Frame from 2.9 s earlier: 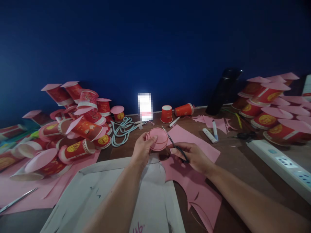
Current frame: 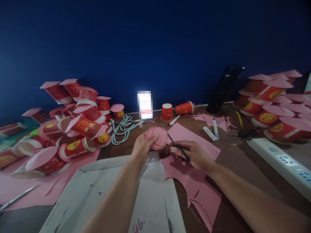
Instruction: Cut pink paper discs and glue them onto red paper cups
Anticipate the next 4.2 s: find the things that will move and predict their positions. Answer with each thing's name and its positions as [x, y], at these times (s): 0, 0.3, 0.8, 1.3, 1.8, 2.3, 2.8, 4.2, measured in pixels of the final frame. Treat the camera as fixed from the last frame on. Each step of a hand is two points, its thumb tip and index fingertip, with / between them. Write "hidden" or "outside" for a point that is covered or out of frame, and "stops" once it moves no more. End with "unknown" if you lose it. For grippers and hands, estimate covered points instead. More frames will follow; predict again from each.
left hand: [159, 134]/[158, 131] [159, 134]/[157, 131] [158, 133]/[156, 130] [158, 133]/[157, 130] [159, 134]/[159, 131] [160, 140]/[162, 135] stops

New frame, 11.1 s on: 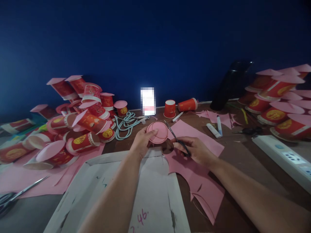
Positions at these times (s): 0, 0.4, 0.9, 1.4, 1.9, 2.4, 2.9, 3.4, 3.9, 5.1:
pink paper disc cut into rings: [157, 133] [156, 131] [157, 131] [156, 131] [157, 131] [158, 131] [159, 131] [158, 131] [158, 130] [154, 118]
left hand: [160, 129]/[158, 126] [159, 128]/[156, 128] [159, 128]/[157, 126] [158, 128]/[155, 125] [159, 128]/[156, 126] [160, 129]/[157, 126] [160, 129]/[158, 126] [160, 129]/[157, 128] [159, 129]/[155, 129] [154, 120]/[150, 122]

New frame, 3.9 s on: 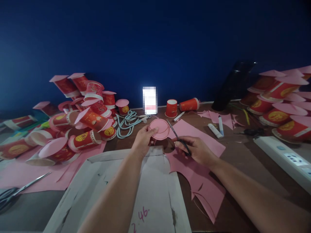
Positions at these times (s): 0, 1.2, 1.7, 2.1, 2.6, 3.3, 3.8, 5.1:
pink paper disc cut into rings: [159, 129] [156, 117] [166, 115] [168, 113] [165, 111] [175, 114] [175, 115] [169, 117]
black-handled scissors: [178, 139] [181, 138] [182, 137] [181, 138] [183, 137] [184, 136] [184, 136] [182, 139]
left hand: [161, 127]/[157, 128] [155, 119]/[152, 121] [164, 119]/[161, 121] [164, 119]/[162, 120] [163, 116]/[160, 118] [172, 118]/[169, 121] [172, 118]/[170, 122] [168, 118]/[166, 123]
right hand: [175, 142]/[172, 143] [177, 139]/[174, 141] [178, 138]/[174, 139] [177, 140]/[174, 140] [178, 139]/[177, 139] [178, 137]/[176, 137] [179, 137]/[177, 136] [177, 141]/[178, 138]

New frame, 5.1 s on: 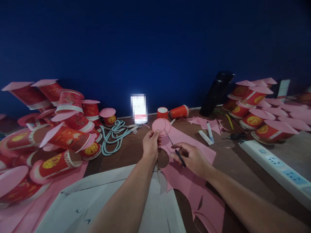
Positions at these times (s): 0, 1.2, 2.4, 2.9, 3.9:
pink paper disc cut into rings: [161, 127] [167, 128] [177, 141] [180, 148] [178, 144]
black-handled scissors: [176, 151] [189, 139] stops
white glue stick: [206, 137] [206, 137] [206, 137] [203, 137] [197, 136]
left hand: [160, 129]/[158, 134] [165, 131]/[162, 135] [179, 150]/[183, 139] [179, 147]/[181, 149] [174, 143]/[174, 149]
right hand: [171, 155]/[172, 149] [189, 139]/[189, 138] [184, 140]/[181, 138] [193, 133]/[193, 129] [194, 136]/[194, 131]

